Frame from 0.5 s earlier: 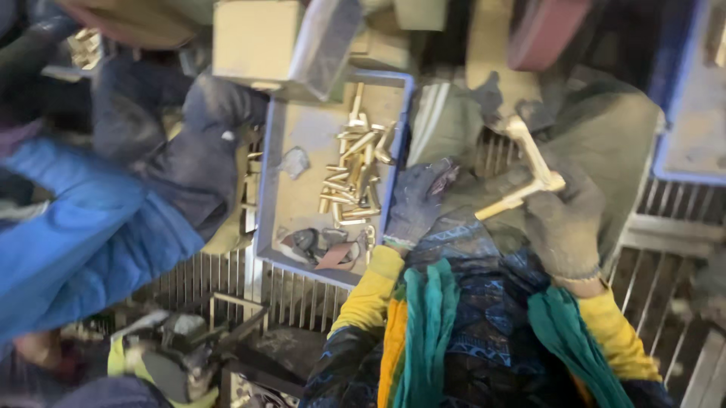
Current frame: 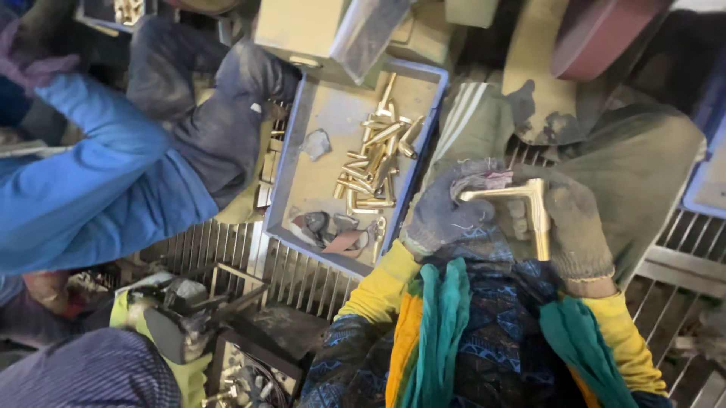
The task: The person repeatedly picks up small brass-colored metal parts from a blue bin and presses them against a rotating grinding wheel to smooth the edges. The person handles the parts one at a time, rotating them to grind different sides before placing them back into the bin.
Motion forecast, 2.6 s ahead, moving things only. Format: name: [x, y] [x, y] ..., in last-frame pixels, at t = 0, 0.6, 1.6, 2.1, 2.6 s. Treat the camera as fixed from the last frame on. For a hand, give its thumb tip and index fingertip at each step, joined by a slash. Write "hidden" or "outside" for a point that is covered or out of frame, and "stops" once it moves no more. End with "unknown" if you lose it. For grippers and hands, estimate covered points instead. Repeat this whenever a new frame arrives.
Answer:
L-shaped brass door handle: [533, 195] [580, 177] [588, 106] [615, 162] [607, 86]
left hand: [488, 211]/[494, 168] [521, 186]/[526, 167] [548, 104]/[548, 114] [542, 159]/[556, 130] [554, 80]/[560, 62]
right hand: [559, 192]/[518, 176] [583, 188]/[592, 173] [590, 132]/[599, 113] [616, 165]/[633, 139] [606, 96]/[618, 84]

